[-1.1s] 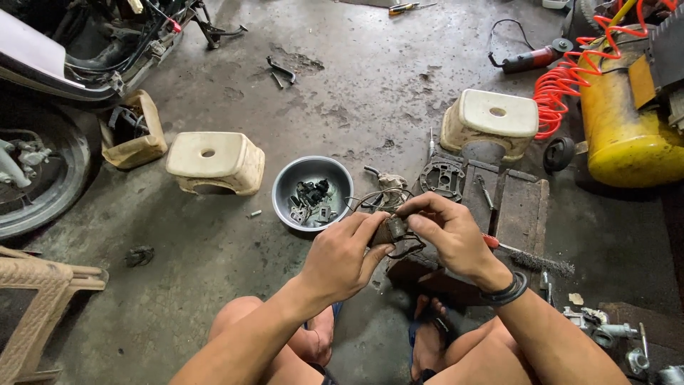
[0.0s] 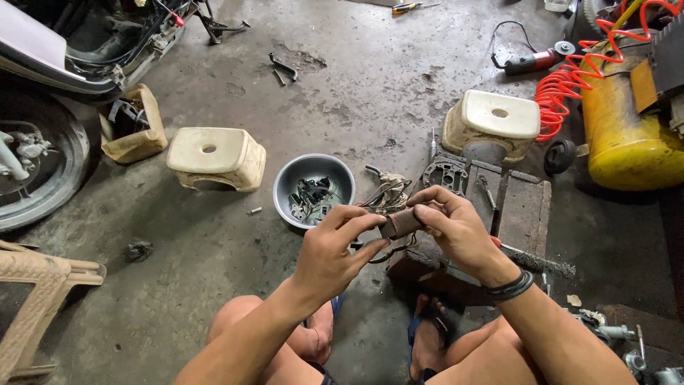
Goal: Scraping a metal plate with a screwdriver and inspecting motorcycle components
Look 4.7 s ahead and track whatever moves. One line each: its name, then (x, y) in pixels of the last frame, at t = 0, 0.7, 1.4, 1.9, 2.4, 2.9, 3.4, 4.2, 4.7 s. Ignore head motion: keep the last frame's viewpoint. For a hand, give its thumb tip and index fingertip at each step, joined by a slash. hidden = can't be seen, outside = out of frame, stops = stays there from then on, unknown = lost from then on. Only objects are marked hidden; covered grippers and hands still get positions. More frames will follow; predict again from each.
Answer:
rusty metal component with wires: (401, 222) (395, 219) (382, 218) (394, 224) (516, 269) (531, 266) (513, 265) (514, 272) (538, 288)
red-handled wire brush: (526, 257) (526, 257) (526, 257) (553, 258) (645, 320) (647, 342) (599, 332) (599, 332) (605, 339)
left hand: (383, 238)/(383, 215) (390, 242)/(376, 201) (399, 231)/(386, 209) (412, 240)/(397, 219) (523, 282)/(513, 260) (548, 272)/(543, 255) (514, 269)/(523, 255) (509, 271)/(514, 260) (542, 297)/(547, 279)
right hand: (420, 209)/(412, 201) (421, 208)/(415, 197) (491, 189)/(497, 181) (473, 233)/(475, 228) (608, 351)/(623, 326) outside/(607, 358) (565, 369)/(564, 358) (563, 370)/(566, 357) (569, 373)/(574, 362)

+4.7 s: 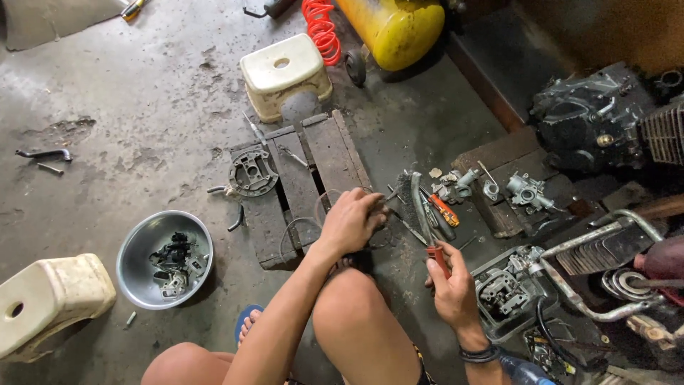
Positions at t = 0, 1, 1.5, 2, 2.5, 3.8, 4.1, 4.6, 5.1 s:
rusty metal component with wires: (378, 210) (380, 224) stops
red-handled wire brush: (425, 225) (425, 243) (413, 208) (411, 211) (412, 214) (421, 233) (417, 208) (438, 194) (429, 214)
left hand: (383, 216)/(380, 196) (384, 231)/(380, 212) (383, 234)/(380, 214) (379, 236)/(376, 220) (384, 233)/(377, 219) (386, 231)/(378, 217) (385, 234)/(380, 216) (383, 235)/(381, 216) (378, 232)/(377, 211)
right hand: (431, 261)/(434, 245) (448, 284)/(441, 260) (431, 242)/(426, 220) (428, 244)/(423, 224) (431, 247)/(426, 226) (445, 268)/(440, 246) (438, 241)/(431, 221) (441, 231)/(445, 220) (434, 231)/(429, 247)

